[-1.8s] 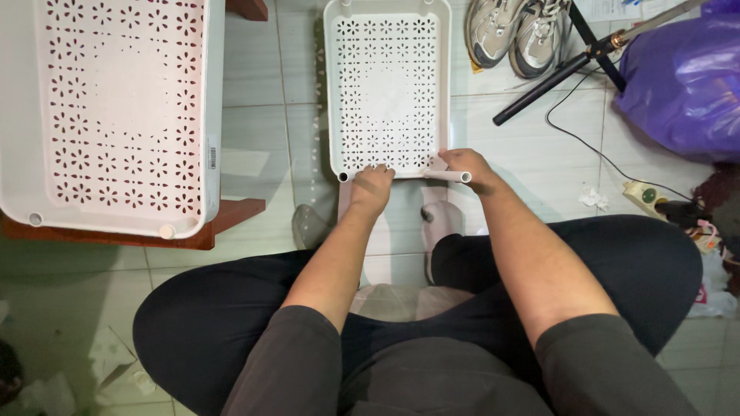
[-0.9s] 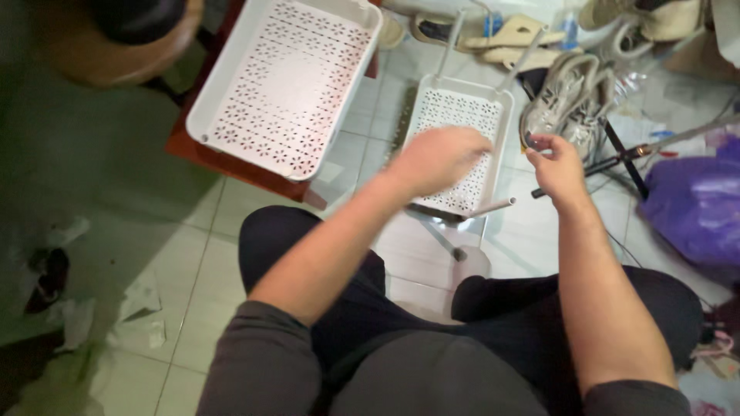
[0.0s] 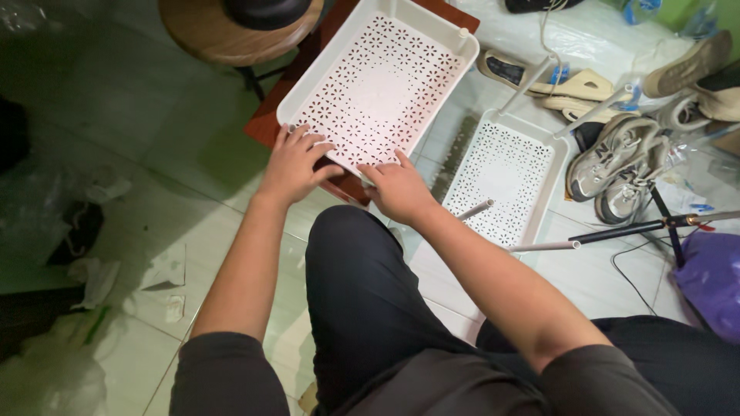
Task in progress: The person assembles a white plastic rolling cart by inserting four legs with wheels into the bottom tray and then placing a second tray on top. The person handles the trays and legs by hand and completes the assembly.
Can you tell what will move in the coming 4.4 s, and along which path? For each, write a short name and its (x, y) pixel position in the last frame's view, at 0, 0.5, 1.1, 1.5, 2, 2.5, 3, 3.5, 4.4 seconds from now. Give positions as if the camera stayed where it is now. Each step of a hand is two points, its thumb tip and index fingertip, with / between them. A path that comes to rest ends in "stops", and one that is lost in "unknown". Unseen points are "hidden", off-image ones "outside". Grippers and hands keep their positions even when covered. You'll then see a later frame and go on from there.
white perforated plastic tray: (379, 86) (404, 87) (596, 112) (594, 127) (582, 134) (571, 137) stops
white wheeled cart base with four upright legs: (502, 185) (502, 185) (502, 185) (502, 185) (502, 185) (502, 185) (502, 185) (502, 185) (541, 240)
left hand: (337, 168)/(330, 147) (340, 154)/(351, 147) (532, 191)/(534, 192) (519, 205)/(543, 193) (500, 195)/(523, 193) (491, 192)/(513, 193) (493, 203)/(515, 194) (559, 241)/(603, 228) (569, 230)/(600, 228)
right hand: (372, 191)/(360, 169) (433, 187)/(416, 171) (590, 231)/(590, 215) (601, 238)/(594, 226) (592, 240)/(584, 229) (585, 239)/(575, 227) (591, 239)/(593, 225) (576, 259)/(604, 226) (563, 246)/(562, 239)

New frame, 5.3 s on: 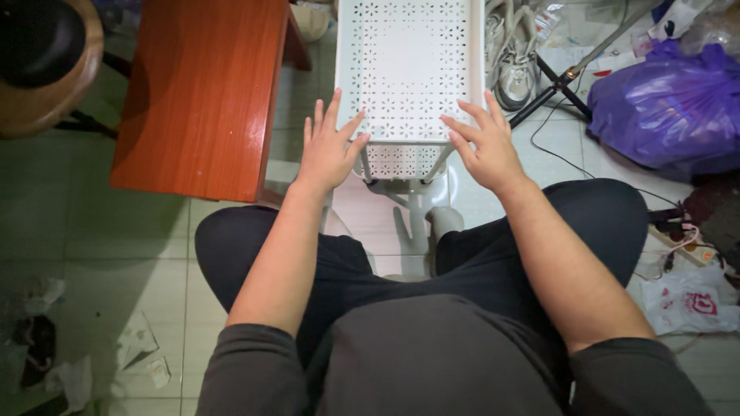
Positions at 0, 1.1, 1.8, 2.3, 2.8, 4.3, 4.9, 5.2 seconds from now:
white perforated plastic tray: (410, 53) (408, 58) (407, 57) (402, 61) (399, 83) (396, 60) stops
white wheeled cart base with four upright legs: (401, 159) (413, 161) (391, 165) (390, 166) (374, 190) (394, 140) stops
left hand: (366, 138)/(363, 114) (362, 143)/(351, 109) (358, 138)/(322, 107) (344, 131)/(335, 124) (340, 148)/(287, 112) (325, 131)/(329, 117) (416, 163)/(408, 118) (403, 154)/(390, 112)
right hand: (451, 137)/(442, 122) (367, 169)/(362, 161) (412, 152)/(404, 135) (460, 139)/(460, 126) (410, 185)/(406, 173) (457, 140)/(455, 127) (490, 99)/(496, 74) (488, 109)/(495, 76)

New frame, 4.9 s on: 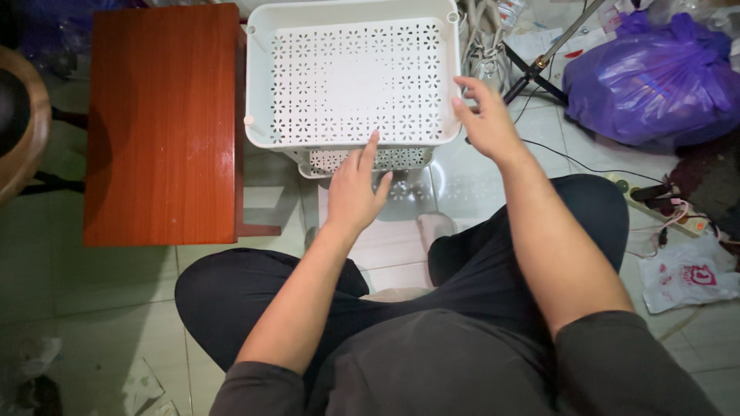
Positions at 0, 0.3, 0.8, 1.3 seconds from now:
white wheeled cart base with four upright legs: (368, 159) (370, 155) (373, 154) (382, 173)
left hand: (389, 177)/(374, 133) (376, 169)/(356, 128) (361, 156)/(345, 130) (340, 133)/(314, 103)
right hand: (456, 104)/(459, 78) (457, 112)/(460, 78) (439, 135)/(436, 117) (409, 170)/(410, 159)

